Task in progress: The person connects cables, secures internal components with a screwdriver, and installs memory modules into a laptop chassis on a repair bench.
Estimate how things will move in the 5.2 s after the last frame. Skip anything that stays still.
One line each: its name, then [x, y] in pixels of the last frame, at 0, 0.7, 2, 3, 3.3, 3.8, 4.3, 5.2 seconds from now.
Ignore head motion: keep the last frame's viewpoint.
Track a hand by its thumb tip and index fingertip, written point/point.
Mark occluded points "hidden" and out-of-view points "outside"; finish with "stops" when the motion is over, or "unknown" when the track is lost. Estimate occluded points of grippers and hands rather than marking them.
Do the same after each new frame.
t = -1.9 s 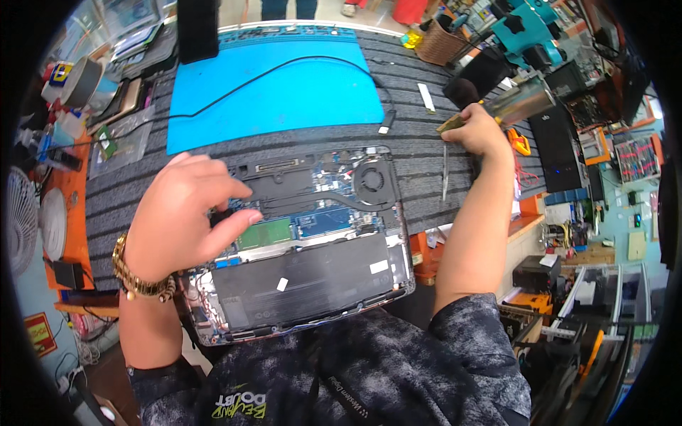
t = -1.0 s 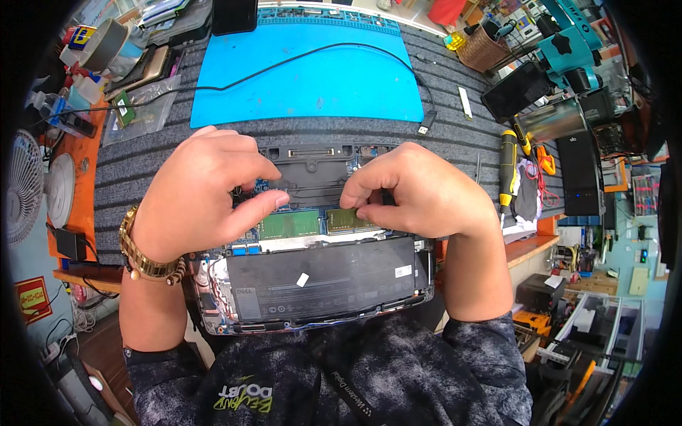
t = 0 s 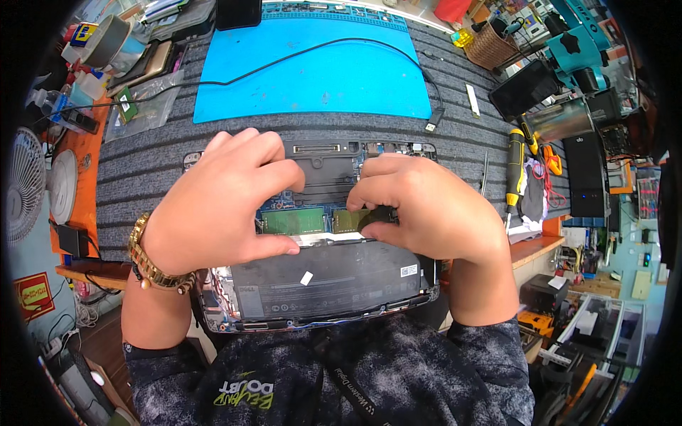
olive-green RAM module: [355, 220] [348, 225] [393, 224] stops
laptop with exposed internals: [317, 234] [317, 234] [324, 235] [336, 229] [337, 230] [335, 226] [333, 219] [335, 220]
left hand: [288, 247]/[288, 192] [281, 239]/[277, 196] [216, 109]/[187, 143] [183, 76]/[208, 121] [179, 74]/[206, 120] [160, 66]/[208, 121] [128, 59]/[218, 117] [142, 53]/[222, 123]
right hand: [373, 223]/[358, 204] [374, 234]/[371, 224] [439, 130]/[443, 153] [460, 134]/[472, 167] [463, 135]/[474, 168] [465, 135]/[477, 164] [470, 134]/[484, 163] [474, 135]/[487, 163]

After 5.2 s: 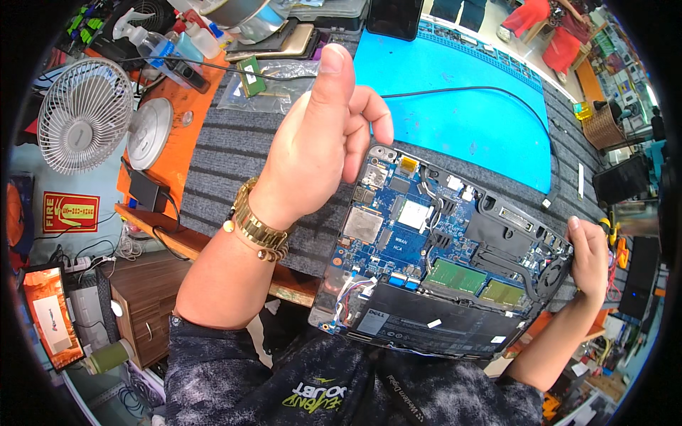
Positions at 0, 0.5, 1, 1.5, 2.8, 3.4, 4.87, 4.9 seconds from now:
laptop with exposed internals: [445, 266] [447, 267] [449, 267] [449, 264] [445, 265] [438, 268] [426, 268] [426, 268]
left hand: [322, 35]/[379, 143] [321, 36]/[380, 139] [327, 39]/[381, 138] [334, 38]/[382, 137] [338, 44]/[378, 136] [340, 48]/[370, 139] [354, 90]/[334, 143] [354, 90]/[334, 143]

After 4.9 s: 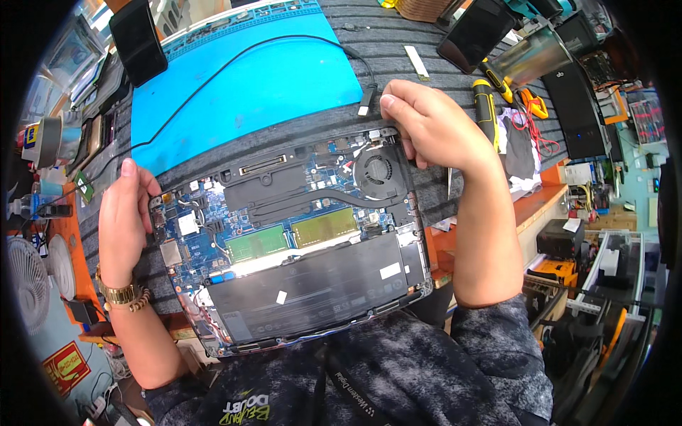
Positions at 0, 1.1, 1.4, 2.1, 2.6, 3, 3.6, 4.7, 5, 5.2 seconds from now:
yellow and black electric screwdriver: [486, 114] [500, 100] [544, 89] [376, 104] [374, 102] [345, 120] [358, 110] [345, 109] [394, 68] [378, 42]
left hand: [125, 156]/[151, 197] [156, 155]/[152, 188] [164, 154]/[154, 184] [217, 209]/[209, 189] [211, 202]/[203, 183] [209, 200]/[201, 184] [209, 199]/[201, 183] [239, 163]/[228, 160] [251, 177]/[243, 162] [258, 190]/[251, 168]
right hand: [384, 100]/[386, 115] [494, 102]/[502, 103] [551, 73]/[529, 68] [314, 95]/[349, 55] [316, 93]/[348, 57] [287, 128]/[315, 91] [299, 122]/[327, 76] [289, 111]/[315, 80] [346, 32]/[367, 22] [334, 3]/outside

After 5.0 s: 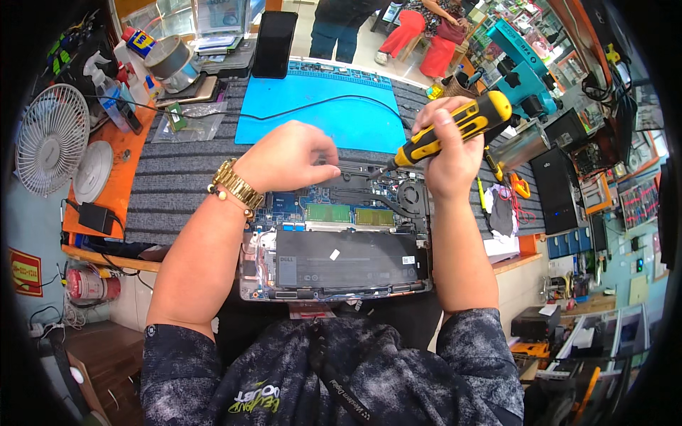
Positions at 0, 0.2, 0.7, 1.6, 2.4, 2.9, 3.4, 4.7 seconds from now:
yellow and black electric screwdriver: [452, 130] [453, 121] [423, 124] [402, 138] [395, 154] [388, 152] [391, 149] [430, 137]
left hand: [334, 175]/[328, 164] [337, 184]/[334, 170] [317, 150]/[310, 147] [297, 124]/[290, 124] [284, 125]/[281, 120] [294, 123]/[286, 114] [302, 125]/[294, 118] [328, 186]/[329, 178]
right hand: [434, 113]/[440, 112] [437, 102]/[441, 101] [400, 109]/[408, 105] [371, 135]/[385, 123] [349, 170]/[371, 148] [336, 170]/[354, 152] [344, 163]/[367, 139] [422, 123]/[427, 115]

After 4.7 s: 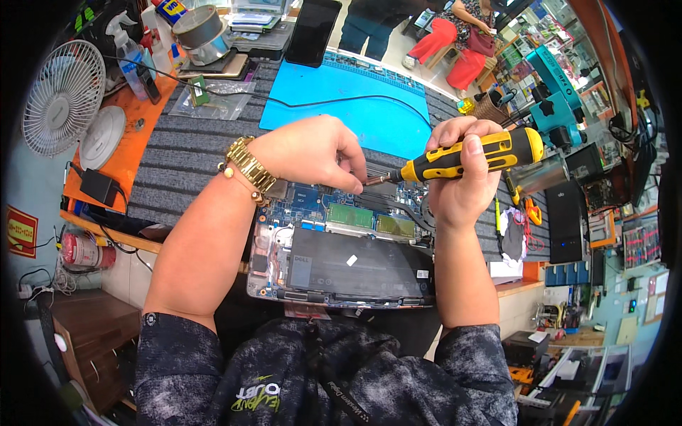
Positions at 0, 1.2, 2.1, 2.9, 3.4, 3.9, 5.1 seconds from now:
yellow and black electric screwdriver: [471, 155] [449, 151] [425, 147] [429, 143] [433, 145] [467, 147] [473, 179]
left hand: [354, 187]/[355, 179] [340, 149]/[334, 144] [320, 113]/[315, 111] [335, 121]/[328, 116] [344, 164]/[340, 158] [351, 188]/[350, 178] [330, 122]/[320, 122]
right hand: [466, 139]/[470, 132] [429, 137]/[441, 132] [376, 144]/[399, 135] [380, 142]/[407, 125] [388, 141]/[411, 130] [453, 127]/[462, 123] [445, 173]/[464, 160]

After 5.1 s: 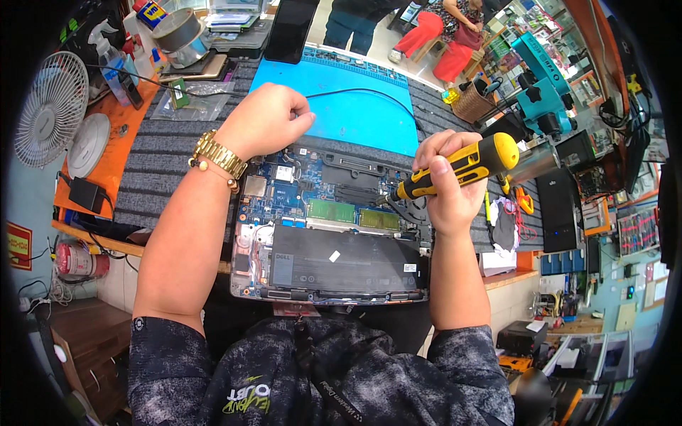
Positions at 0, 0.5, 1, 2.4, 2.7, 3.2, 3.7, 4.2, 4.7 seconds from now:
yellow and black electric screwdriver: [456, 168] [452, 172] [454, 169] [484, 168] [484, 165] [507, 171] [481, 196] [475, 193] [475, 193]
left hand: [309, 117]/[299, 118] [294, 108]/[280, 112] [308, 104]/[283, 109] [347, 168]/[344, 154] [367, 190]/[366, 182] [288, 109]/[280, 106] [324, 150]/[316, 137] [340, 203]/[338, 186] [340, 202]/[338, 185]
right hand: [426, 163]/[446, 149] [406, 172]/[435, 155] [410, 168]/[437, 150] [472, 155]/[481, 145] [502, 147]/[494, 145] [503, 149]/[500, 157] [461, 175]/[474, 170] [394, 210]/[400, 206] [390, 208]/[395, 202]

